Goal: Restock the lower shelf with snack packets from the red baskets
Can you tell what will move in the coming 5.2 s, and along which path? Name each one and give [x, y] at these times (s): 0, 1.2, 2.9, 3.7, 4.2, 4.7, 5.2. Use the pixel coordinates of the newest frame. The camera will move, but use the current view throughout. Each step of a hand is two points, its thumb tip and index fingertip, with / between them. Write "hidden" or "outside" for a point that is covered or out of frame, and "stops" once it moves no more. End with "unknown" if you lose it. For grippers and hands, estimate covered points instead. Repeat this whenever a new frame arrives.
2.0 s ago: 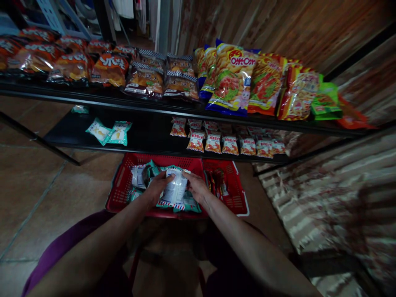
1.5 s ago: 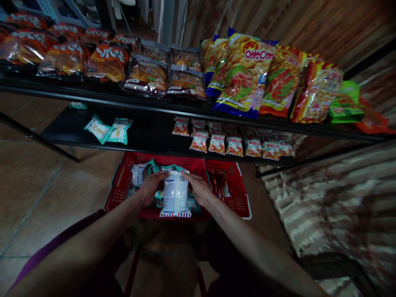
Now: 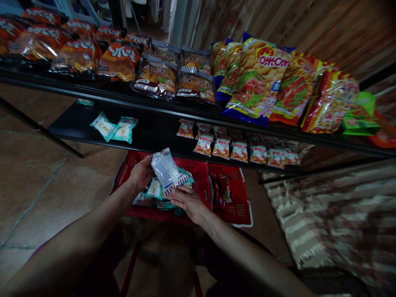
white and orange snack packet: [168, 172] [166, 177] [171, 171] [177, 169] [181, 179] stops
left hand: [151, 158]/[153, 158] [155, 160]/[152, 162] [155, 169]/[155, 166] [163, 180]/[163, 182] [180, 199]/[177, 200] [180, 198]/[177, 195] [173, 186]/[169, 186]
right hand: [171, 189]/[174, 190] [178, 183]/[183, 189] [189, 174]/[190, 170] [194, 171]/[195, 175] [197, 168]/[196, 170] [194, 168]/[193, 170] [197, 168]/[196, 169]

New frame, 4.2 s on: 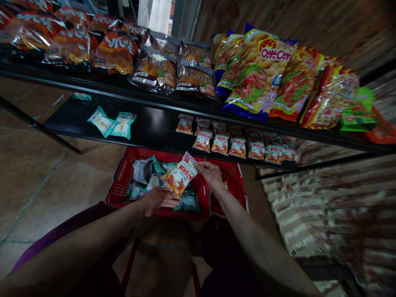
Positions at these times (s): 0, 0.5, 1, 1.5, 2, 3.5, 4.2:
white and orange snack packet: [180, 175] [179, 176] [181, 174] [178, 171] [174, 164] [168, 174] [169, 174]
left hand: [179, 194]/[176, 195] [179, 193]/[176, 191] [173, 182]/[169, 182] [171, 183]/[169, 182] [170, 179]/[170, 176] [155, 160]/[153, 162] [154, 163]/[153, 163]
right hand: [196, 164]/[195, 166] [193, 164]/[192, 166] [196, 164]/[195, 165] [198, 159]/[202, 152] [179, 178]/[180, 174] [179, 185]/[180, 180] [180, 183]/[180, 179]

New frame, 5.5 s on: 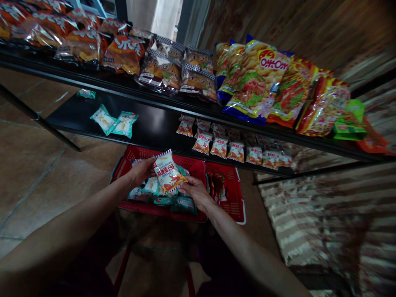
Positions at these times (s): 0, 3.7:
white and orange snack packet: [168, 172] [186, 133]
left hand: [157, 159]/[158, 161] [181, 139]/[182, 134]
right hand: [178, 183]/[178, 180] [185, 146]/[190, 134]

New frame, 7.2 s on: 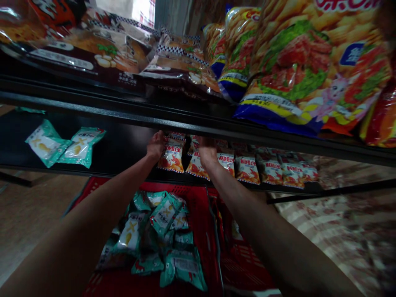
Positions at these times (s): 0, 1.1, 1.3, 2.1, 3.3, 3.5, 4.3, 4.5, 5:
right hand: [198, 139]/[192, 136] [219, 169]/[213, 164] [220, 167]/[212, 162] [216, 164]/[207, 160] [246, 170]/[236, 164] [250, 170]/[239, 165] [242, 171]/[232, 166] stops

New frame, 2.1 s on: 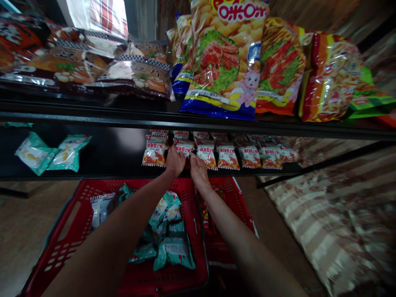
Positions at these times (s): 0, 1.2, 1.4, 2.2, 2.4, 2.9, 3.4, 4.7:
left hand: [180, 152]/[178, 145] [205, 165]/[199, 155] [210, 162]/[203, 151] [206, 154]/[198, 147] [205, 155]/[199, 148] [204, 155]/[199, 149] [206, 161]/[200, 153] [185, 245]/[186, 217]
right hand: [193, 154]/[188, 153] [221, 156]/[215, 153] [224, 157]/[217, 153] [218, 158]/[212, 155] [218, 158]/[211, 156] [217, 157]/[211, 155] [218, 157]/[210, 157] [235, 157]/[225, 153]

